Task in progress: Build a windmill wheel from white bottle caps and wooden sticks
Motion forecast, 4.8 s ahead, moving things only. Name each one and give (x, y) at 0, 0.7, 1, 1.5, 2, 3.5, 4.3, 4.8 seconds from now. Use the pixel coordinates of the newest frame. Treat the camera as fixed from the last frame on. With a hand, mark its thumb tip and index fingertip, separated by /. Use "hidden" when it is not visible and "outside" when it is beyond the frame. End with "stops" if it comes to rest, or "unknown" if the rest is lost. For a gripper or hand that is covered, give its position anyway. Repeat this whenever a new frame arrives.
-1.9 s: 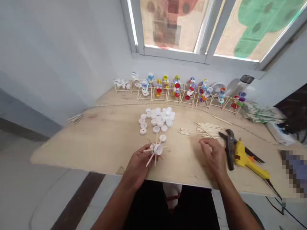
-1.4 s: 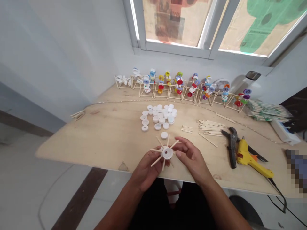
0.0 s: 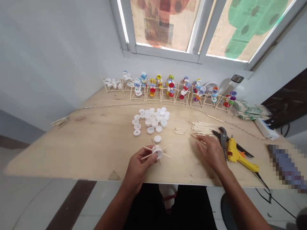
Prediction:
bottle-cap wheel with wooden spokes: (158, 153) (151, 148) (147, 148) (139, 146) (141, 144) (150, 142) (154, 144) (154, 145)
white bottle cap: (157, 139) (157, 139) (157, 139) (156, 138) (167, 145) (171, 151) (176, 152) (177, 154)
left hand: (159, 154)/(157, 150) (153, 151)/(150, 147) (147, 151)/(145, 145) (140, 150)/(139, 144) (141, 147)/(140, 142) (152, 143)/(150, 143) (156, 144)/(153, 140) (148, 147)/(143, 137)
right hand: (198, 142)/(196, 139) (207, 137)/(205, 138) (196, 147)/(192, 146) (156, 143)/(154, 136) (167, 148)/(165, 143) (173, 147)/(173, 151) (180, 147)/(179, 150) (181, 148)/(179, 153)

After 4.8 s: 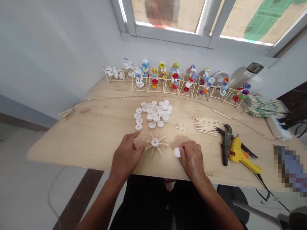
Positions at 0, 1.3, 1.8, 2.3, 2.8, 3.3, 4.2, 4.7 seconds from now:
bottle-cap wheel with wooden spokes: (155, 142) (155, 142) (155, 142) (155, 142) (156, 142) (160, 145) (168, 153) (172, 154)
white bottle cap: (177, 152) (174, 163) (174, 163) (185, 149) (181, 150) (180, 146) (176, 151) (176, 156)
left hand: (148, 144)/(144, 133) (172, 161)/(171, 158) (171, 164)/(172, 160) (141, 152)/(143, 148) (147, 146)/(147, 149) (150, 150)/(150, 151) (158, 157)/(156, 158) (164, 162)/(163, 152)
right hand: (182, 147)/(180, 151) (178, 172)/(174, 159) (174, 167)/(175, 158) (185, 153)/(185, 146) (182, 154)/(181, 147) (181, 150)/(179, 141) (176, 156)/(174, 148) (174, 159)/(174, 153)

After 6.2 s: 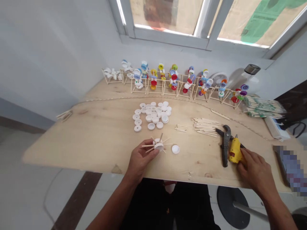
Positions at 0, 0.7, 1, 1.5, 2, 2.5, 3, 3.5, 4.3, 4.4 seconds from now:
yellow hot glue gun: (236, 151) (245, 149) (193, 160) (183, 160) (182, 159) stops
right hand: (241, 162)/(240, 150) (237, 157)/(241, 148) (188, 165)/(185, 156) (179, 166)/(181, 169) (178, 164)/(182, 169) stops

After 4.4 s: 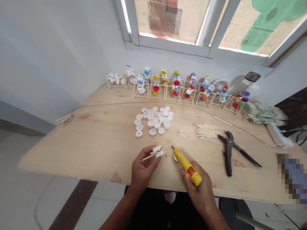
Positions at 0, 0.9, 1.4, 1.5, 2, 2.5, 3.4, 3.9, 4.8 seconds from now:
white bottle cap: (176, 157) (176, 157) (176, 157) (176, 157) (176, 157) (181, 153) (173, 152) (172, 154) (172, 155)
yellow hot glue gun: (187, 166) (244, 163) (239, 154) (238, 153) (240, 159) stops
right hand: (182, 171)/(186, 177) (239, 168)/(241, 161) (238, 159)/(240, 155) (237, 160)/(240, 154) (196, 163)/(194, 152) (180, 157)/(179, 150) (173, 157)/(168, 149) (172, 159)/(166, 150) (175, 161)/(171, 147)

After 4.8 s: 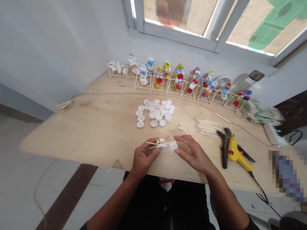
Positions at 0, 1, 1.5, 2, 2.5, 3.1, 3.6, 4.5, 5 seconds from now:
bottle-cap wheel with wooden spokes: (161, 144) (153, 140) (161, 150) (164, 156) (161, 150) (147, 144) (135, 147) (136, 141) (150, 137)
white bottle cap: (173, 146) (165, 140) (172, 158) (174, 167) (168, 162) (156, 152) (146, 156) (148, 147) (161, 143)
white bottle cap: (163, 123) (163, 123) (163, 123) (163, 123) (163, 123) (163, 123) (161, 122) (159, 132) (172, 141)
left hand: (161, 150)/(158, 140) (151, 142)/(151, 137) (161, 155)/(161, 144) (164, 162)/(163, 142) (161, 157)/(160, 150) (147, 148)/(145, 142) (134, 151)/(136, 144) (136, 143)/(135, 139) (151, 142)/(146, 137)
right hand: (176, 151)/(172, 138) (180, 149)/(176, 144) (176, 152)/(173, 144) (169, 160)/(168, 150) (167, 154)/(167, 143) (173, 132)/(171, 129) (160, 126)/(159, 128) (161, 133)/(161, 134) (181, 148)/(176, 141)

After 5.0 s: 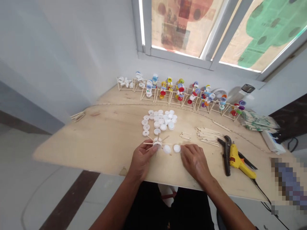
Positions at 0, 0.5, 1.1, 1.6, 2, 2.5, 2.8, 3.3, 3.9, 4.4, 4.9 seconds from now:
yellow hot glue gun: (237, 160) (236, 159) (242, 160) (191, 161) (186, 159) (184, 158) (183, 158) (184, 158) (183, 158) (212, 154) (243, 161)
right hand: (184, 154)/(180, 148) (243, 169)/(242, 158) (239, 164)/(243, 161) (186, 167)/(187, 168) (181, 165)/(184, 169) (180, 163)/(182, 167) (180, 162)/(182, 167) (180, 162)/(183, 168) (180, 163)/(183, 166) (203, 157)/(204, 157) (240, 166)/(243, 162)

